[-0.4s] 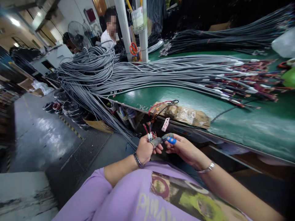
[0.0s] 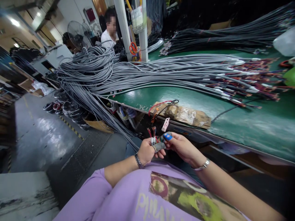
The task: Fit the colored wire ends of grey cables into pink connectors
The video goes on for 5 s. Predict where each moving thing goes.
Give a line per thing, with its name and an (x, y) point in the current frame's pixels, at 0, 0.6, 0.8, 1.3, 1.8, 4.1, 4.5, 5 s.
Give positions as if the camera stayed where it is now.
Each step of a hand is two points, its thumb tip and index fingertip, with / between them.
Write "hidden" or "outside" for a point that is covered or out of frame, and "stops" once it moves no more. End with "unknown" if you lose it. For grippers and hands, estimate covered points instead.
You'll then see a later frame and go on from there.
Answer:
bunch of grey cables with colored wire ends: (153, 140) (149, 138) (148, 137) (149, 137) (148, 134) (152, 134) (149, 137) (149, 134)
left hand: (165, 143)/(164, 148) (160, 138)/(158, 144) (159, 137)/(157, 142) (160, 138)/(158, 143) (160, 136)/(158, 142) (165, 135)/(162, 139) (161, 137)/(159, 142) (161, 133)/(159, 138)
right hand: (164, 136)/(166, 140) (161, 139)/(165, 142) (162, 138)/(165, 142) (162, 138)/(165, 141) (167, 125)/(165, 130) (169, 120)/(162, 126) (171, 122)/(166, 128) (170, 121)/(164, 127)

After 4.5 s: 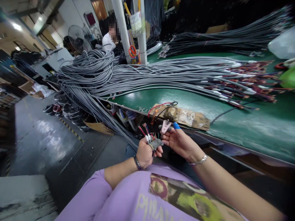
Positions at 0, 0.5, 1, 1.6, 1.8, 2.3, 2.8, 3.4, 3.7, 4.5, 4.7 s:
left hand: (161, 139)/(159, 144) (160, 135)/(159, 140) (162, 136)/(159, 140) (159, 138)/(157, 142) (162, 140)/(160, 146) (159, 136)/(157, 141) (165, 135)/(162, 141) (159, 137)/(157, 142) (161, 141)/(161, 142) (162, 136)/(162, 136) (162, 136)/(162, 137)
right hand: (170, 124)/(165, 130) (169, 123)/(163, 129) (168, 122)/(163, 125) (161, 133)/(160, 136) (158, 136)/(159, 140) (170, 123)/(164, 128) (169, 121)/(162, 127) (163, 139)/(166, 142) (166, 132)/(167, 137) (169, 121)/(161, 127) (170, 120)/(161, 127)

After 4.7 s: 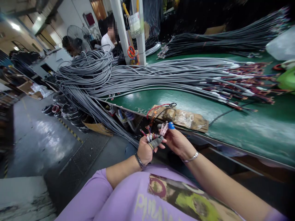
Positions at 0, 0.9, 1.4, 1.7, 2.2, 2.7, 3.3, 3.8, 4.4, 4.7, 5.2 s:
bunch of grey cables with colored wire ends: (150, 138) (156, 149) (153, 147) (148, 145) (147, 143) (148, 144) (146, 143) (148, 144) (146, 142) (148, 143) (144, 143)
left hand: (161, 138)/(161, 139) (169, 156)/(168, 156) (165, 152)/(159, 156) (159, 146)/(155, 152) (158, 145)/(154, 148) (159, 147)/(155, 149) (156, 144)/(152, 148) (159, 147)/(155, 151) (157, 143)/(153, 147) (158, 144)/(153, 148) (154, 143)/(150, 146)
right hand: (169, 122)/(160, 128) (160, 145)/(161, 145) (159, 145)/(162, 148) (158, 144)/(160, 147) (156, 143)/(157, 143) (156, 144)/(158, 146) (157, 144)/(160, 147) (155, 145)/(156, 145) (159, 143)/(160, 145) (158, 142)/(160, 144) (167, 137)/(170, 139)

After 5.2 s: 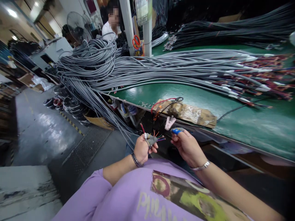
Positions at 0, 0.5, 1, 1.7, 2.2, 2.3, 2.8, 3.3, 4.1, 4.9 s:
bunch of grey cables with colored wire ends: (147, 137) (154, 141) (156, 142) (154, 130) (156, 129) (156, 129) (153, 132) stops
left hand: (158, 137)/(154, 140) (165, 144)/(160, 148) (169, 147)/(160, 150) (166, 134)/(160, 136) (168, 133)/(161, 135) (168, 133)/(162, 136) (166, 136)/(160, 139) (165, 134)/(161, 135) (167, 135)/(161, 137) (166, 134)/(161, 139)
right hand: (171, 131)/(174, 134) (162, 137)/(162, 138) (170, 130)/(172, 132) (171, 116)/(168, 123) (172, 117)/(167, 122) (172, 116)/(167, 122) (171, 119)/(168, 123) (171, 120)/(166, 124) (175, 116)/(166, 121) (175, 116)/(165, 122)

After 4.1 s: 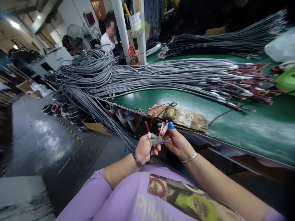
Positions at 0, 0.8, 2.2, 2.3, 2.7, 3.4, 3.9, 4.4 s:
bunch of grey cables with colored wire ends: (151, 136) (150, 138) (152, 142) (151, 141) (150, 141) stops
left hand: (162, 140)/(157, 142) (161, 139)/(157, 143) (164, 144)/(159, 148) (162, 143)/(158, 147) (159, 141)/(156, 146) stops
right hand: (169, 121)/(161, 126) (169, 121)/(161, 127) (167, 139)/(163, 140) (166, 142)/(164, 142) (161, 141)/(162, 143) (157, 140)/(159, 142) (158, 139)/(161, 142) (167, 131)/(165, 135)

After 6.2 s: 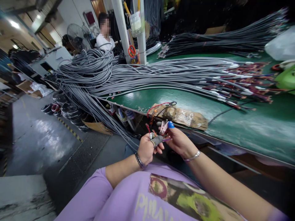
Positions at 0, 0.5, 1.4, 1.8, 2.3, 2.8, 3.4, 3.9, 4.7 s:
bunch of grey cables with colored wire ends: (152, 136) (151, 136) (149, 134) (150, 135) (150, 137) (158, 147) (151, 139) stops
left hand: (163, 136)/(159, 140) (162, 137)/(159, 141) (159, 133)/(156, 137) (160, 134)/(157, 138) (160, 136)/(157, 141) (171, 150)/(164, 155) (162, 140)/(159, 146) (158, 138)/(155, 143) (160, 141)/(157, 147)
right hand: (169, 121)/(162, 128) (170, 120)/(164, 127) (169, 123)/(162, 130) (168, 120)/(161, 126) (173, 123)/(163, 130) (160, 142)/(163, 145) (160, 139)/(162, 142) (159, 137)/(162, 140) (157, 137)/(160, 140)

